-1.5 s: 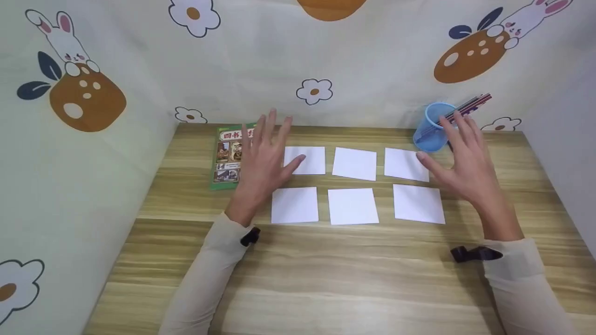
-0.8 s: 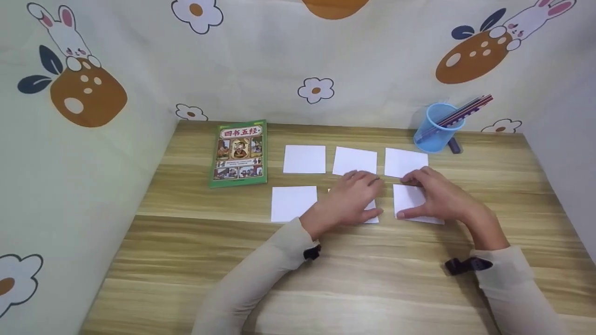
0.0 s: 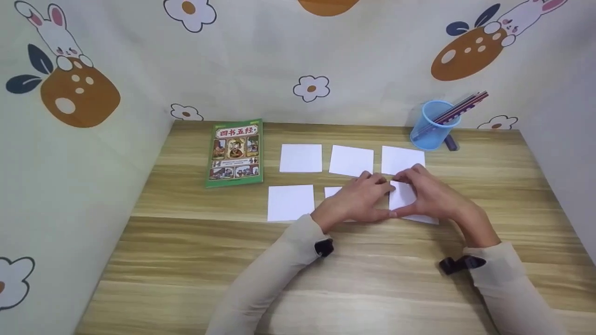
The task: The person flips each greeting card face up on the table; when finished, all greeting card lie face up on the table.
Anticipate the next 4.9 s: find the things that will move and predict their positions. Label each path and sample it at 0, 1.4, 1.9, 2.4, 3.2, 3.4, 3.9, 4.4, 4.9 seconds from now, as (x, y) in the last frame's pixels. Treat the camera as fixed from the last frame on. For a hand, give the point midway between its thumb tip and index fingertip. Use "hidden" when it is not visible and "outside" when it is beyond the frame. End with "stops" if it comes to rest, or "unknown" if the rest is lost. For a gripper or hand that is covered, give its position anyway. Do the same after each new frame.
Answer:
left hand: (390, 203) (388, 198) (386, 205) (360, 194) (344, 204) (344, 201) (346, 171) (348, 175) (338, 192)
right hand: (388, 199) (399, 193) (396, 195) (362, 189) (348, 202) (348, 201) (347, 190) (351, 184) (358, 193)

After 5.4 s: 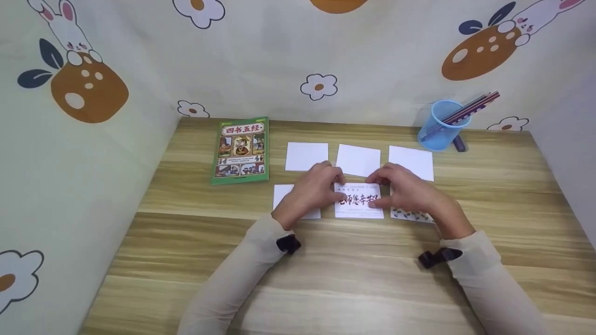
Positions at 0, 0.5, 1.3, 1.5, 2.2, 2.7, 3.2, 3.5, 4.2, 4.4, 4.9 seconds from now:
plum blossom greeting card: (297, 202) (297, 202) (298, 202) (297, 202) (299, 203) (300, 201) (306, 187) (310, 186) (296, 199) stops
left hand: (340, 194) (342, 192) (304, 196) (301, 202) (295, 207) (299, 188) (309, 164) (304, 173) (291, 187) (291, 190) (307, 188)
right hand: (365, 197) (369, 194) (315, 200) (307, 205) (303, 212) (304, 202) (305, 180) (315, 178) (311, 204) (310, 205) (344, 186)

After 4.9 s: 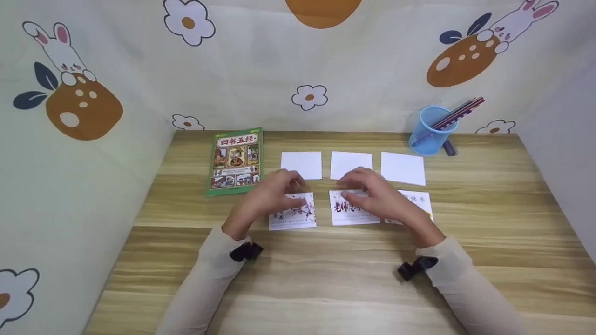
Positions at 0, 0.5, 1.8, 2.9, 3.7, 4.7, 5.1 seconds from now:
left hand: (301, 197) (349, 182) (392, 179) (388, 167) (389, 154) (391, 166) (393, 172)
right hand: (337, 193) (399, 167) (404, 172) (406, 167) (397, 163) (409, 176) (411, 174)

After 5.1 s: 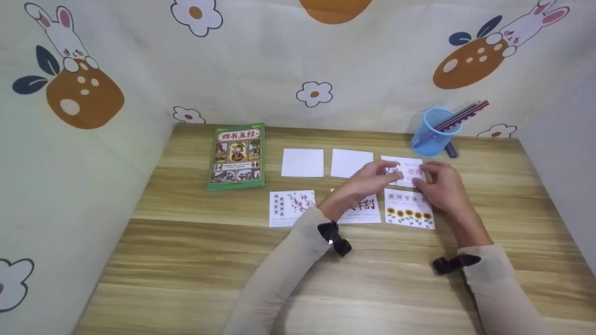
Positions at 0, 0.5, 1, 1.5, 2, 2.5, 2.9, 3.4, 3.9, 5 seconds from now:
left hand: (396, 173) (377, 169) (334, 162) (336, 164) (337, 155) (349, 155) (351, 175) (347, 183) (343, 184) (341, 183)
right hand: (412, 175) (384, 167) (352, 170) (349, 174) (349, 174) (351, 157) (359, 157) (360, 175) (357, 179) (361, 174)

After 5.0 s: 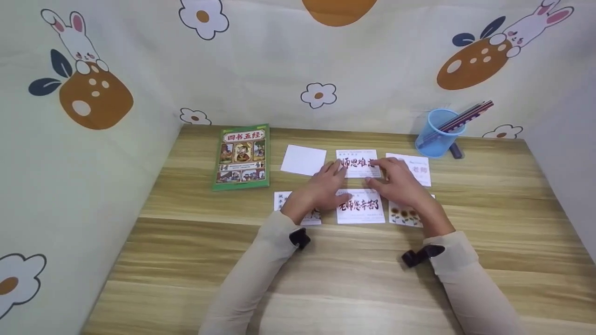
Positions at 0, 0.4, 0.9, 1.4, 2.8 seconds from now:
white greeting card: (304, 160) (304, 160) (304, 160) (305, 160) (316, 147)
left hand: (345, 183) (344, 179) (312, 165) (288, 161) (315, 155)
right hand: (365, 174) (359, 174) (319, 181) (303, 181) (314, 159)

